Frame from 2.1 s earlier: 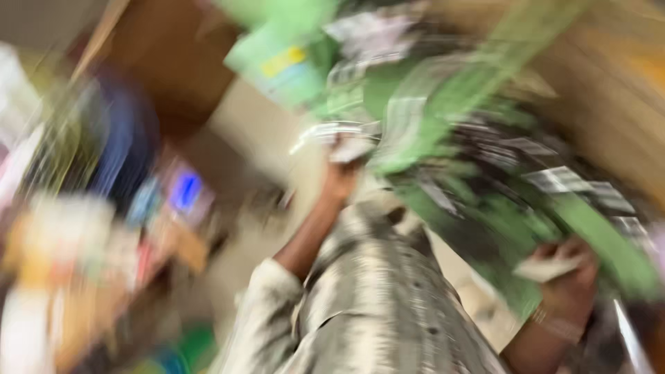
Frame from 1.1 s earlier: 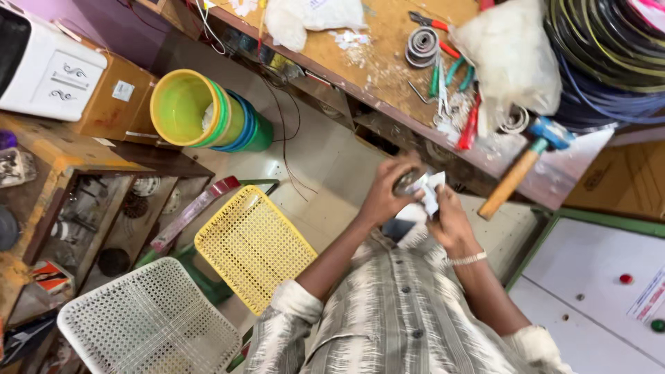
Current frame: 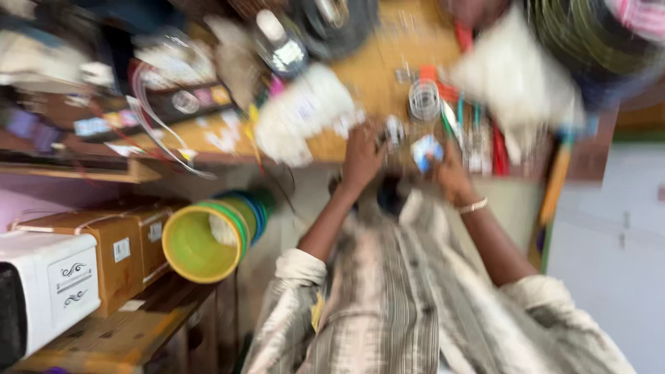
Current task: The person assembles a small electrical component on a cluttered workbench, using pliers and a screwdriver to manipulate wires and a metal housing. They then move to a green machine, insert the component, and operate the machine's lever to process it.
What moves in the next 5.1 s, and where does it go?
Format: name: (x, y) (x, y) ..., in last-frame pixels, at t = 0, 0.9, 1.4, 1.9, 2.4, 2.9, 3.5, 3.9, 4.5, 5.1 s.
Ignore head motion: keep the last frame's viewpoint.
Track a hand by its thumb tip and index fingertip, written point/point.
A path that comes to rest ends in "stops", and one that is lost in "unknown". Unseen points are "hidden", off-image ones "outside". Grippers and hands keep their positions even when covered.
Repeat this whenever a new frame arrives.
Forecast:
blue and white card: (426, 153) (390, 160) (408, 154) (446, 125) (450, 129) (451, 123) (463, 123) (452, 121) (451, 130) (451, 130)
steel scissors: (458, 130) (458, 130) (452, 156) (454, 190) (447, 176) (451, 171) (459, 164) (454, 157) (460, 164) (461, 158)
left hand: (387, 145)/(383, 124) (373, 167)/(376, 166) (393, 161)/(395, 164) (425, 133)/(425, 138) (429, 138)/(429, 144) (430, 130)/(430, 135) (439, 132)/(437, 137) (429, 126)/(429, 127) (431, 122)/(429, 125) (433, 120)/(432, 126)
right hand: (426, 151)/(433, 131) (458, 165)/(466, 154) (444, 191)/(463, 166) (436, 224)/(428, 207) (425, 216)/(417, 199) (430, 209)/(425, 204) (434, 196)/(427, 188) (437, 201)/(427, 189) (453, 207)/(441, 196) (453, 202)/(446, 196)

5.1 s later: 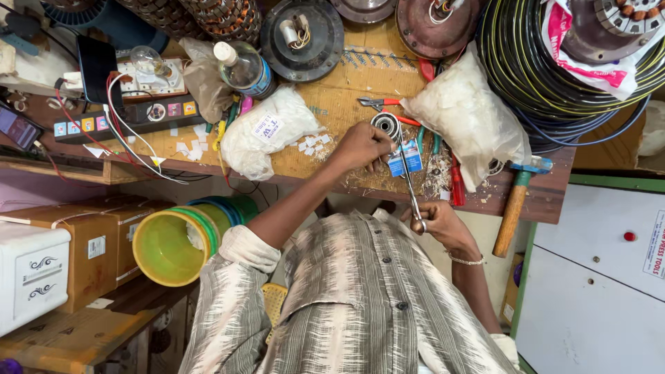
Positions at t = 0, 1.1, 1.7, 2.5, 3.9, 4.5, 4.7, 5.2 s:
steel scissors: (409, 187) (413, 149) (388, 169) stops
tiny blue card strip: (395, 145) (388, 173) (390, 183) (396, 183) (396, 177) (392, 184) (389, 186) (389, 190)
left hand: (392, 147)/(392, 152) (383, 172)/(385, 167) (384, 189)/(386, 177) (391, 185)/(383, 146) (389, 182)/(388, 171) (385, 189)/(385, 181) stops
right hand: (408, 228)/(406, 221) (423, 164)/(422, 159) (396, 179)/(395, 175) (408, 184)/(404, 179) (397, 179)/(401, 169) (395, 189)/(398, 181) (395, 189)/(397, 186) (394, 191)/(396, 186)

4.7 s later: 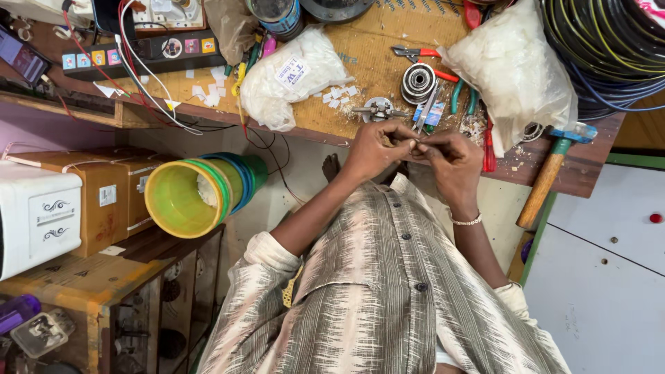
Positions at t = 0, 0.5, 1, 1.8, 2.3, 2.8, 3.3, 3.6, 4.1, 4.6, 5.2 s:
round metal fixture with shaft: (378, 110) (378, 110) (378, 110) (378, 110) (382, 119) (378, 127) (379, 126) (371, 129) (359, 132) (354, 137) (353, 139)
blue and white card: (429, 113) (429, 113) (429, 113) (429, 113) (429, 113) (429, 113) (429, 113) (429, 113) (454, 104) (453, 110) (453, 110)
steel scissors: (426, 110) (426, 110) (426, 110) (426, 110) (426, 110) (426, 110) (426, 110) (426, 110) (451, 74) (436, 79) (436, 79)
metal hex key: (433, 135) (433, 135) (433, 135) (433, 135) (433, 135) (433, 135) (433, 135) (438, 139) (414, 135) (391, 132) (392, 131)
green-handled screwdriver: (430, 129) (430, 129) (430, 129) (430, 129) (430, 129) (430, 129) (430, 129) (436, 124) (445, 116) stops
tiny blue card strip: (418, 141) (418, 144) (409, 152) hidden hidden hidden hidden hidden hidden hidden hidden
left hand: (413, 143)/(417, 136) (414, 143)/(417, 139) (403, 156)/(403, 148) (355, 139)/(360, 146) (370, 130)/(375, 108) (377, 98)/(379, 96) (370, 130)/(382, 116) (361, 137)/(369, 120) (355, 146)/(360, 121) (350, 155)/(365, 122) (354, 158)/(365, 134)
right hand: (424, 144)/(426, 141) (423, 146)/(426, 141) (413, 155)/(418, 154) (441, 236)/(441, 232) outside/(478, 362) (403, 128)/(398, 130) (426, 150)/(435, 141) (438, 153)/(440, 150) (440, 141)/(440, 135) (387, 147)/(384, 140) (390, 147)/(387, 140)

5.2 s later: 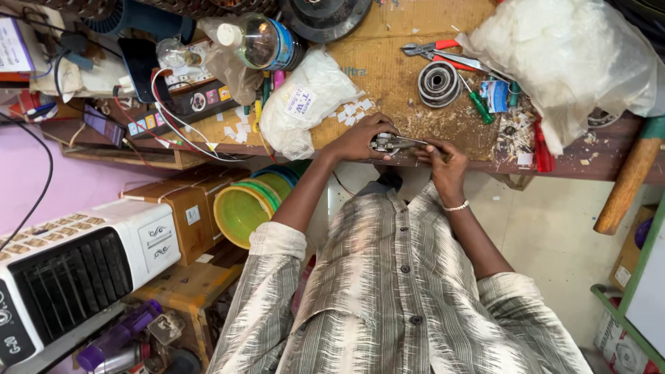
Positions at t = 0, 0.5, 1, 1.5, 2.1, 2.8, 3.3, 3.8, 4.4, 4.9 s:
round metal fixture with shaft: (386, 142) (386, 143) (386, 144) (391, 143) (391, 142) (389, 141) (385, 142) (390, 146) (403, 135) (401, 136)
metal hex key: (412, 141) (409, 141) (409, 138) (415, 137) (411, 154) (409, 153) (403, 152) (408, 152) (437, 136) (466, 120)
left hand: (388, 162)/(398, 134) (388, 163)/(397, 136) (390, 164)/(397, 136) (392, 161)/(403, 133) (393, 157)/(396, 131) (382, 151)/(390, 130) (382, 152)/(386, 136) (383, 155)/(391, 136) (401, 146)/(398, 126) (407, 119)/(415, 118)
right hand: (427, 145)/(424, 136) (427, 144)/(423, 136) (428, 151)/(426, 140) (424, 134)/(423, 141) (427, 157)/(422, 161) (422, 153)/(418, 158) (413, 150)/(413, 162) (419, 156)/(422, 157) (465, 128)/(457, 117) (424, 133)/(422, 138)

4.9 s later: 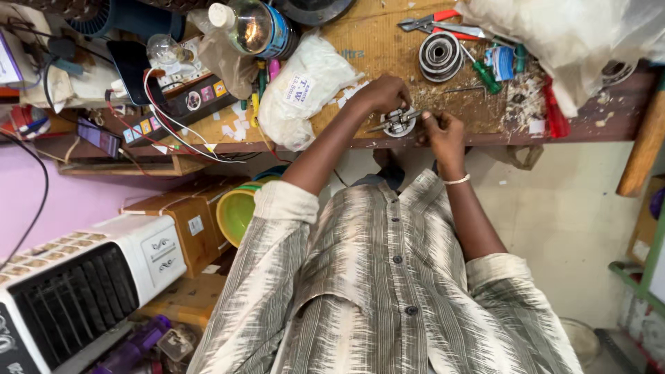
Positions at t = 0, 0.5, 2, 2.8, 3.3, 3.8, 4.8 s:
tiny blue card strip: hidden hidden hidden (445, 139) (462, 140) (480, 140) (463, 132)
left hand: (403, 102)/(411, 101) (408, 111)/(406, 109) (409, 127)/(410, 122) (432, 142)/(439, 135) (449, 146)/(453, 136) (459, 151)/(478, 133) (458, 158)/(464, 149)
right hand: (422, 114)/(420, 120) (414, 120)/(411, 123) outside (452, 142)/(457, 137) (471, 137)/(469, 139) (489, 133)/(476, 132) (471, 135)/(465, 130)

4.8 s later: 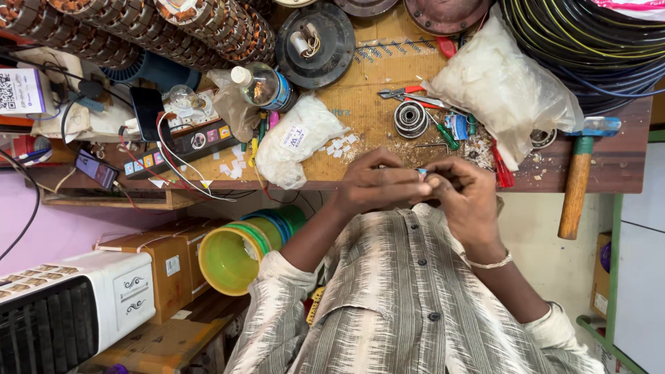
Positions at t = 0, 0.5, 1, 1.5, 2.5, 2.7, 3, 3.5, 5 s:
tiny blue card strip: (422, 172) (424, 183) (409, 185) (413, 179) (426, 180) (423, 182) (426, 176) (417, 183) (422, 182)
left hand: (419, 191)/(421, 182) (421, 189)/(418, 177) (406, 190)/(401, 184) (408, 181)/(407, 175) (417, 183)/(416, 174) (416, 186)/(417, 176) (422, 184)/(419, 171) (415, 189)/(414, 177) (417, 193)/(416, 184)
right hand: (428, 176)/(424, 173) (429, 178)/(426, 185) (413, 181)/(412, 184) (418, 177)/(423, 169) (425, 182)/(432, 174) (427, 186)/(429, 173) (432, 179)/(435, 168) (423, 186)/(424, 177) (427, 185)/(429, 181)

